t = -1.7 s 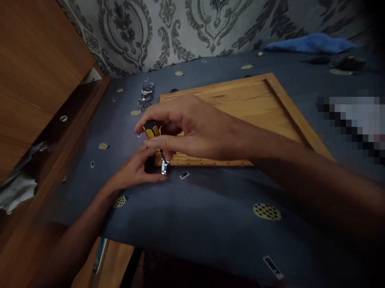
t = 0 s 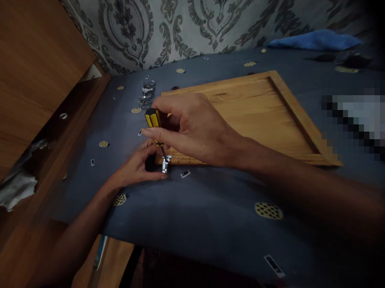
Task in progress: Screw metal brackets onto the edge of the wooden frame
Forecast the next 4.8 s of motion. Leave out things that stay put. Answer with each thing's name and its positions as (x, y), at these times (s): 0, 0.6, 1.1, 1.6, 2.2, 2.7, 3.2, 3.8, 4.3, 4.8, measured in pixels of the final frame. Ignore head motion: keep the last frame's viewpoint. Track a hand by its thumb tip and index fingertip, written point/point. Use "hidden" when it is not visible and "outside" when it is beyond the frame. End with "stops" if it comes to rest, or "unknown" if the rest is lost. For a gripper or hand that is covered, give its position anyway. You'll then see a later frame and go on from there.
yellow and black screwdriver: (156, 133) (155, 134) (150, 137) (161, 126) (157, 134) (154, 135) (151, 136) (161, 123) (157, 132) (156, 134)
left hand: (170, 175)/(161, 162) (168, 175)/(159, 163) (169, 175)/(167, 154) (170, 175)/(162, 163) (170, 175)/(159, 164) (169, 174)/(163, 161) (169, 175)/(167, 156) (171, 173)/(160, 161) stops
right hand: (142, 127)/(170, 129) (141, 136)/(148, 133) (128, 141)/(158, 141) (131, 114)/(179, 127) (131, 122)/(171, 134) (134, 134)/(156, 138) (134, 138)/(161, 137) (141, 106)/(174, 113) (137, 124)/(162, 130) (137, 127)/(163, 130)

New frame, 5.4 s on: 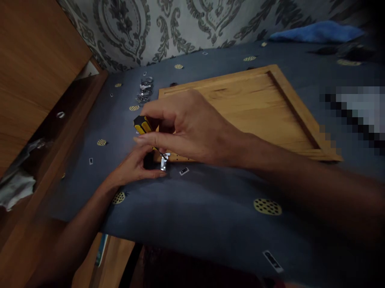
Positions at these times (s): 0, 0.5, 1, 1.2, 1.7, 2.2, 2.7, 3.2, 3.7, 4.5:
yellow and black screwdriver: (149, 134) (148, 129) (152, 126) (151, 128) (149, 132) (149, 133) (154, 114) (155, 116) (153, 127) (151, 131)
left hand: (167, 173)/(164, 154) (167, 173)/(157, 160) (169, 172)/(159, 160) (168, 172)/(159, 160) (167, 172)/(164, 155) stops
right hand: (133, 136)/(165, 138) (130, 126)/(163, 131) (131, 118)/(164, 125) (133, 123)/(170, 125) (133, 131)/(164, 133) (134, 134)/(151, 137) (132, 98)/(157, 116) (128, 101)/(156, 118) (139, 123)/(154, 128) (139, 130)/(159, 135)

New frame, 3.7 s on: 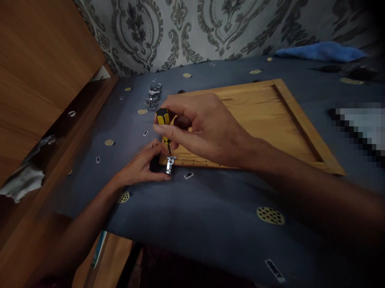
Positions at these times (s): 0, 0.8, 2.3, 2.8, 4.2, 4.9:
yellow and black screwdriver: (165, 131) (164, 135) (163, 137) (171, 113) (211, 139) (215, 138)
left hand: (174, 177)/(168, 160) (174, 176)/(169, 159) (173, 176)/(171, 158) (174, 176)/(169, 159) (144, 138)/(144, 139) (137, 134)/(138, 133)
right hand: (153, 127)/(167, 133) (152, 133)/(171, 139) (151, 135)/(175, 138) (148, 106)/(173, 116) (233, 143)/(227, 141) (221, 167)/(219, 176)

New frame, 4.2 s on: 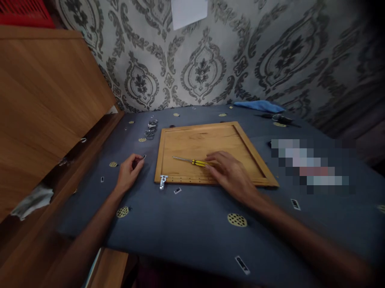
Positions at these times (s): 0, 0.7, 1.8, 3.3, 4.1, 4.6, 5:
left hand: (143, 160)/(143, 161) (138, 157)/(138, 157) (144, 139)/(142, 137) (144, 141)/(145, 143) (144, 141)/(149, 141) (146, 140)/(144, 137) (144, 142)/(141, 143)
right hand: (207, 165)/(204, 163) (197, 182)/(197, 188) (200, 179)/(197, 184) stops

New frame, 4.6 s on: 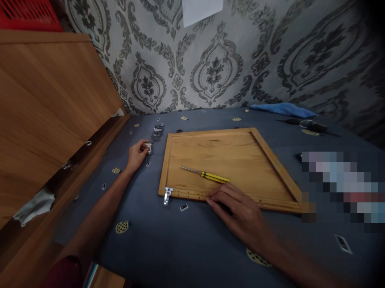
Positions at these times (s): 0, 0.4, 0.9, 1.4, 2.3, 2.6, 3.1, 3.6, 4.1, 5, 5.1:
T-shaped metal bracket: (149, 148) (146, 151) (155, 156) (168, 167) (185, 189) (186, 192) (185, 192) (184, 193) (180, 196) stops
left hand: (151, 145)/(149, 142) (149, 148)/(146, 148) (157, 155)/(154, 152) (171, 166)/(168, 161) (185, 182)/(183, 176) (179, 185)/(180, 170) (189, 210)/(192, 178) (183, 203)/(191, 178) (177, 203)/(188, 179) (175, 204)/(186, 183) (175, 205)/(187, 182)
right hand: (210, 197)/(211, 204) (210, 196)/(209, 203) (200, 190)/(201, 199) (184, 193)/(179, 192) (182, 204)/(182, 205) (182, 205)/(180, 206) (180, 203)/(182, 210) (181, 203)/(181, 212) (191, 203)/(190, 210) (188, 206)/(180, 201) (188, 206)/(179, 201)

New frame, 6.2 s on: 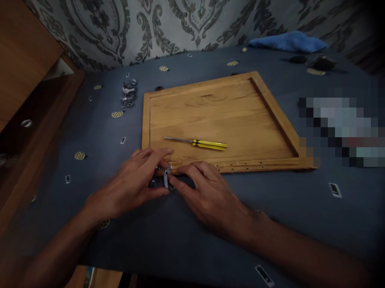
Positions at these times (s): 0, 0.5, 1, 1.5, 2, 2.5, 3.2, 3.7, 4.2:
right hand: (179, 186)/(168, 177) (179, 185)/(169, 177) (179, 185)/(168, 177) (176, 186)/(166, 178) (178, 188)/(168, 183) (177, 188)/(168, 183) stops

